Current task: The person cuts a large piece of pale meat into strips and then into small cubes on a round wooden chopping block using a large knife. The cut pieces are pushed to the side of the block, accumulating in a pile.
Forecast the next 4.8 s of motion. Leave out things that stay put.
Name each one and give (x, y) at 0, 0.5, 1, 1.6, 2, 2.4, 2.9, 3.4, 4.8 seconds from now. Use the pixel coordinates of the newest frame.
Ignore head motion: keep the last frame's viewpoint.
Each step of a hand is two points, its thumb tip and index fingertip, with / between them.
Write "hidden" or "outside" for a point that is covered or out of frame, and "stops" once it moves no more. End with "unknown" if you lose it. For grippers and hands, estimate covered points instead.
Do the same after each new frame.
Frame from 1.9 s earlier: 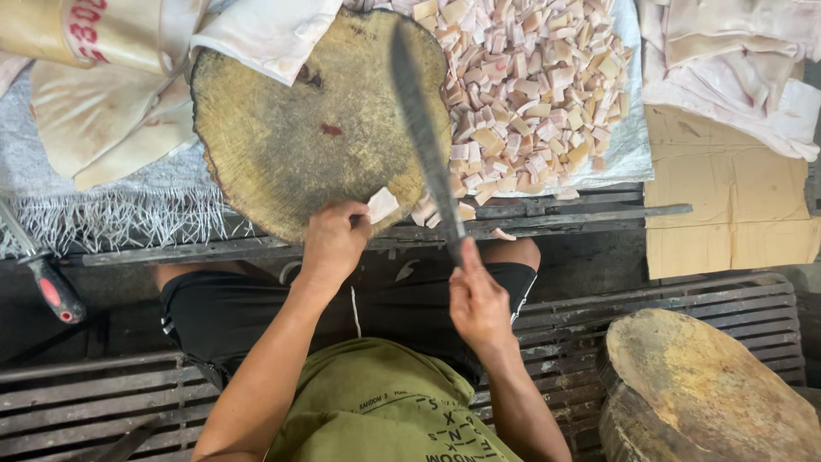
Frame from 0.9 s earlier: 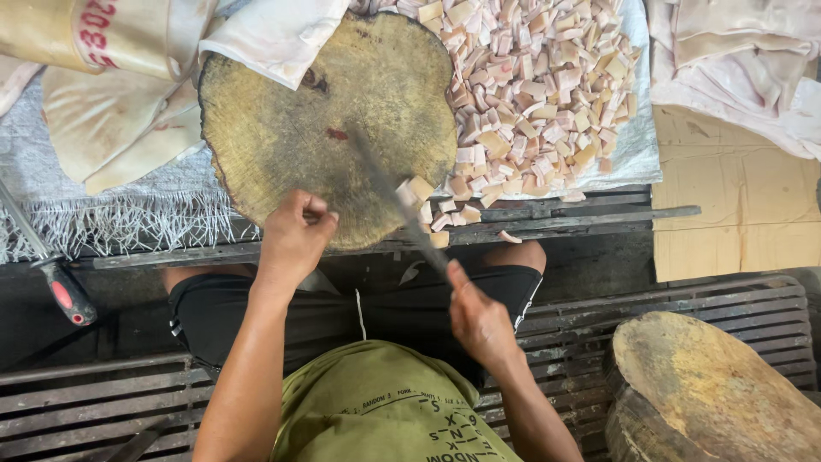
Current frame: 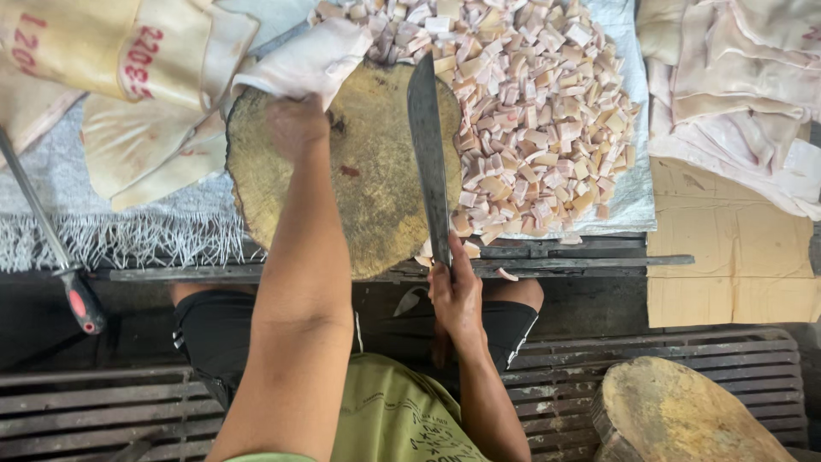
large dark-bladed knife: (434, 180) (426, 167) (508, 148) (463, 191) (453, 188) (417, 210) (423, 205) (429, 200) (421, 207)
pale square meat slab: (308, 62) (316, 55) (417, 133) (387, 203) (372, 179) (359, 187) (362, 189) (354, 213) (352, 225)
left hand: (313, 86)/(296, 98) (325, 67)/(302, 67) (387, 83)/(378, 72) (365, 194)/(345, 179) (346, 154)/(331, 142) (342, 221)/(304, 167) (339, 224)/(311, 179) (333, 251)/(308, 204) (348, 257)/(319, 220)
right hand: (444, 269)/(454, 233) (434, 251)/(443, 213) (490, 236)/(514, 196) (462, 261)/(474, 224) (461, 278)/(472, 241) (448, 306)/(452, 271) (471, 310)/(481, 279) (452, 307)/(461, 274) (450, 309)/(456, 277)

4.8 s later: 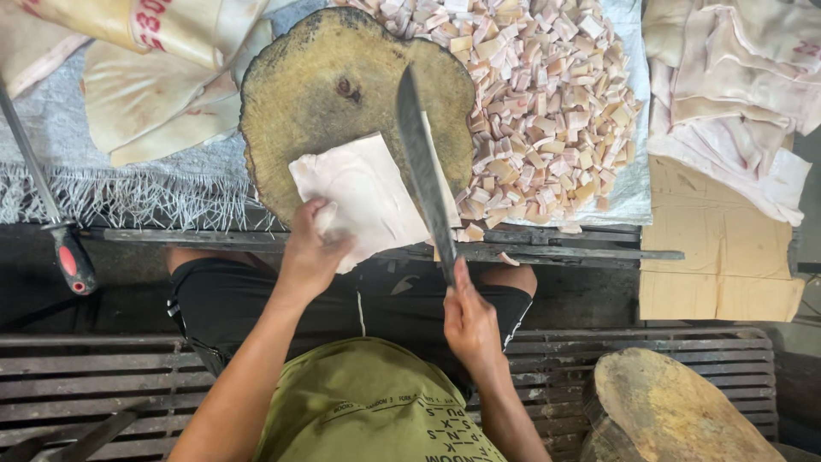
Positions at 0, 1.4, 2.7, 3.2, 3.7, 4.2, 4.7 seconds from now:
large dark-bladed knife: (428, 186) (420, 210) (448, 174) (441, 185) (486, 207) (481, 207) (465, 203)
long meat strip with tan skin: (440, 169) (440, 169) (440, 169) (440, 169) (447, 183) (399, 77) (337, 55)
long white meat strip: hidden hidden (407, 200) (407, 200) (413, 209) (395, 107) (363, 81)
left hand: (352, 233)/(324, 194) (352, 215)/(329, 176) (337, 213)/(327, 168) (373, 163)/(402, 117) (393, 174)/(429, 147) (352, 100)/(341, 86) (368, 188)/(358, 130)
right hand: (452, 291)/(461, 257) (452, 307)/(458, 267) (451, 277)/(467, 240) (445, 282)/(463, 246) (470, 282)/(492, 250) (468, 282)/(489, 252) (459, 279)/(477, 247)

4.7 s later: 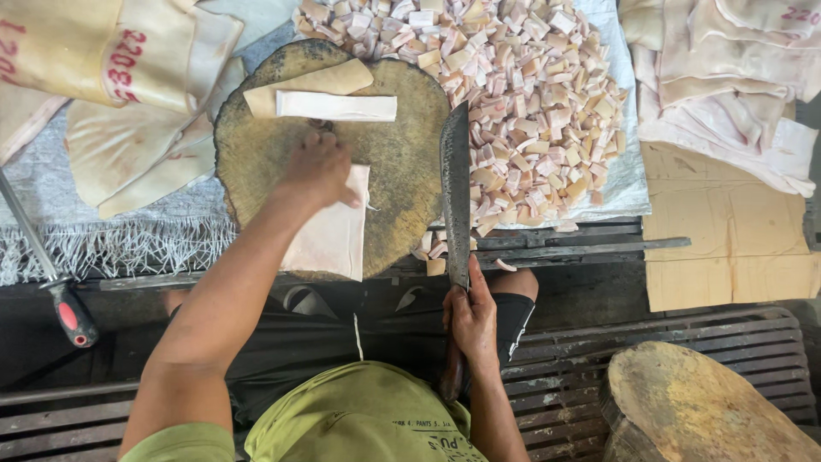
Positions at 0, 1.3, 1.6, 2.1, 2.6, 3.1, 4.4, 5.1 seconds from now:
large dark-bladed knife: (457, 212) (428, 169) (429, 175) (432, 184) (392, 196) (394, 202) (373, 215) (356, 176)
pale square meat slab: (330, 228) (378, 218) (377, 216) (369, 224) (364, 226) (356, 228) (355, 231) (383, 268)
left hand: (357, 208)/(341, 152) (355, 218)/(336, 172) (344, 234)/(321, 188) (350, 214)/(333, 188) (335, 206)/(325, 192) (336, 201)/(327, 185) (331, 212)/(326, 188) (369, 282)/(380, 273)
right hand: (458, 290)/(474, 255) (469, 285)/(481, 249) (477, 285)/(477, 263) (450, 283)/(459, 245) (437, 296)/(441, 257) (433, 299)/(434, 261) (424, 306)/(423, 267) (404, 267)/(401, 225)

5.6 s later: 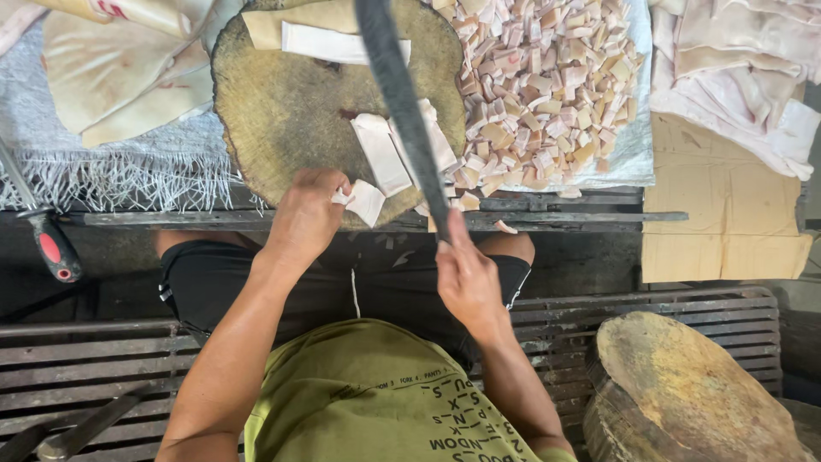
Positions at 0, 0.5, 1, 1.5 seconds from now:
large dark-bladed knife: (410, 128) (434, 152) (487, 180) (481, 179)
pale square meat slab: (362, 201) (354, 182) (347, 187) (347, 187)
short pale meat strip: (437, 136) (437, 147) (436, 156) (405, 152)
short pale meat strip: (404, 154) (404, 154) (414, 170) (393, 157)
short pale meat strip: (380, 154) (380, 154) (392, 179) (381, 169)
left hand: (338, 202)/(343, 193) (343, 177)/(351, 135) (362, 182)/(433, 137) (369, 164)/(380, 139)
right hand: (443, 252)/(458, 214) (453, 270)/(468, 229) (473, 262)/(495, 231) (470, 255)/(492, 224)

